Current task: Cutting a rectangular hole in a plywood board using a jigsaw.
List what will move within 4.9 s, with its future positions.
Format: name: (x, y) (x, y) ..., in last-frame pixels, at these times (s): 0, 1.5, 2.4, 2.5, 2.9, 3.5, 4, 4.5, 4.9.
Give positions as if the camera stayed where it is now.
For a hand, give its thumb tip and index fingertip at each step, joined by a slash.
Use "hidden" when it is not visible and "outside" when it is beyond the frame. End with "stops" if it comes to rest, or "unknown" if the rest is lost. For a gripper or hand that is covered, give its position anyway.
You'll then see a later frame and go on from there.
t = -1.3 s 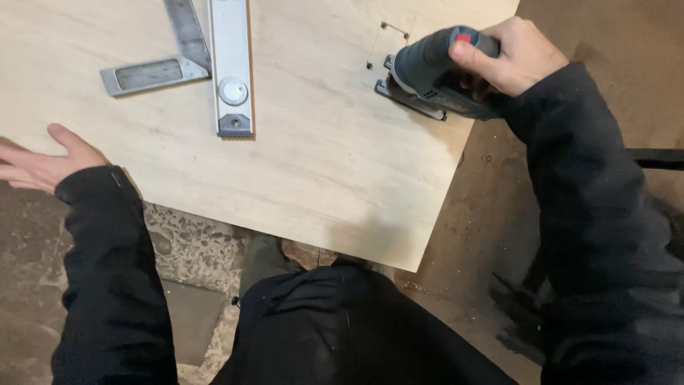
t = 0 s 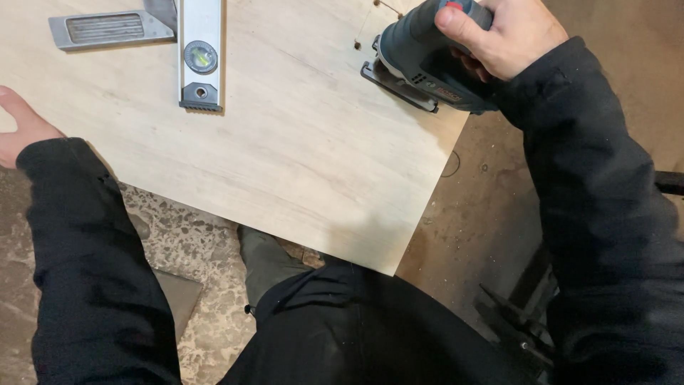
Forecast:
dark blue corded jigsaw: (430, 59) (423, 58) (422, 55) (421, 55) (422, 55) (419, 53) stops
left hand: (3, 92)/outside (5, 103)/(15, 96) (11, 102)/(37, 84) (10, 104)/(32, 88) (5, 100)/(13, 105) (5, 100)/(24, 98) (12, 100)/(27, 88) (11, 107)/(19, 89) (2, 99)/(10, 96)
right hand: (440, 21)/(461, 45) (441, 18)/(451, 18) (435, 19)/(450, 29) (433, 18)/(449, 28) (432, 24)/(454, 42) (428, 21)/(447, 35) stops

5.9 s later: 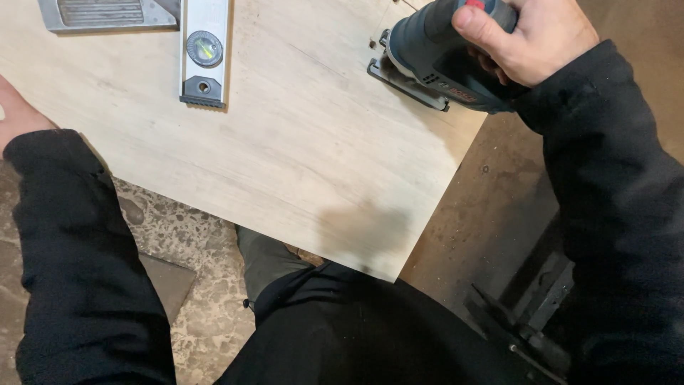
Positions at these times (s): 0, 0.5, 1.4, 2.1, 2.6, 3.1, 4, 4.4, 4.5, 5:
dark blue corded jigsaw: (442, 55) (445, 53) (441, 53) (439, 51) (438, 50) (437, 50) (436, 48) (434, 47) stops
left hand: outside (2, 83)/(7, 71) (10, 83)/(11, 64) outside/(11, 79) (0, 84)/(4, 74) outside/(10, 80) (2, 74)/(9, 77) (2, 78)/outside (2, 78)/outside (0, 74)/(4, 78)
right hand: (460, 17)/(475, 29) (460, 18)/(477, 25) (454, 16)/(478, 41) (457, 13)/(473, 32) (454, 12)/(472, 24) (452, 11)/(474, 33) (451, 7)/(467, 22) (450, 6)/(466, 13) (450, 6)/(466, 16) (449, 1)/(462, 9)

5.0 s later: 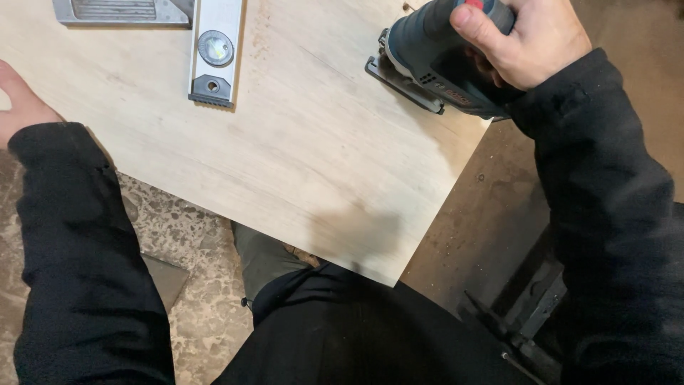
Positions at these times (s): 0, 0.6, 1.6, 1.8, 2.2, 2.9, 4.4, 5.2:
dark blue corded jigsaw: (439, 55) (441, 53) (439, 55) (439, 55) (441, 54) (446, 42) outside outside
left hand: (2, 64)/(5, 69) (6, 65)/(10, 63) (6, 68)/(8, 69) (7, 65)/(7, 64) (19, 78)/outside (20, 65)/outside (328, 119)/(275, 95) (337, 179)/(297, 170)
right hand: (458, 15)/(470, 23) (459, 15)/(470, 22) (457, 15)/(468, 24) (458, 16)/(468, 23) (458, 17)/(482, 48) (447, 45)/(477, 32) outside outside

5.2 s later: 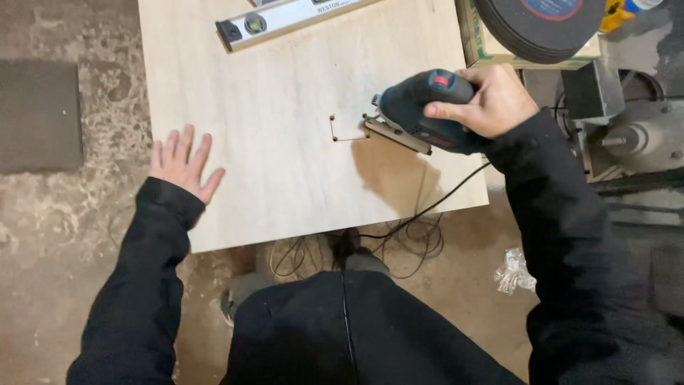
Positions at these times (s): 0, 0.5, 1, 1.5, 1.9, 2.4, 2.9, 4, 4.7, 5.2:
dark blue corded jigsaw: (427, 111) (406, 116) (405, 104) (401, 112) (390, 115) (389, 112) (385, 109) stops
left hand: (226, 175)/(209, 139) (208, 195)/(179, 165) (206, 194)/(178, 165) (207, 196)/(179, 166) (208, 196)/(179, 166) (213, 190)/(181, 164) (346, 149)/(323, 105) (350, 141)/(339, 107) stops
right hand: (432, 114)/(447, 89) (415, 123)/(422, 94) (414, 110)/(420, 85) (412, 126)/(418, 99) (396, 129)/(403, 103) (395, 119)/(404, 96) (389, 106)/(402, 93) (389, 95)/(411, 96) (389, 95)/(412, 87) (388, 95)/(410, 84)

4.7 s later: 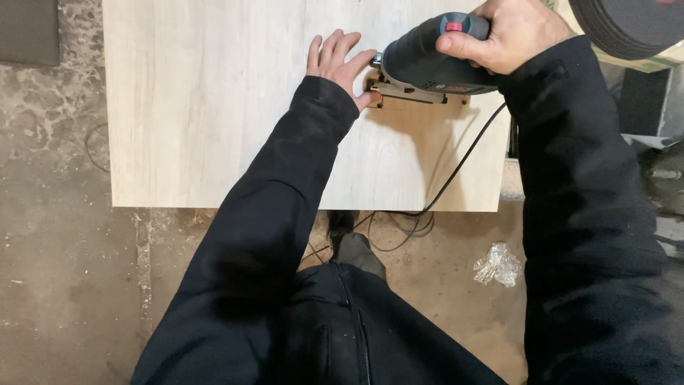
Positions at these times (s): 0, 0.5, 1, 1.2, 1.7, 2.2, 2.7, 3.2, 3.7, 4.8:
left hand: (376, 96)/(372, 52) (376, 96)/(373, 53) (377, 98)/(373, 53) (377, 99)/(373, 54) (377, 98)/(372, 54) (160, 77)/(100, 59) (119, 74)/(127, 113) (119, 74)/(127, 109) (118, 74)/(124, 114) (117, 72)/(126, 115)

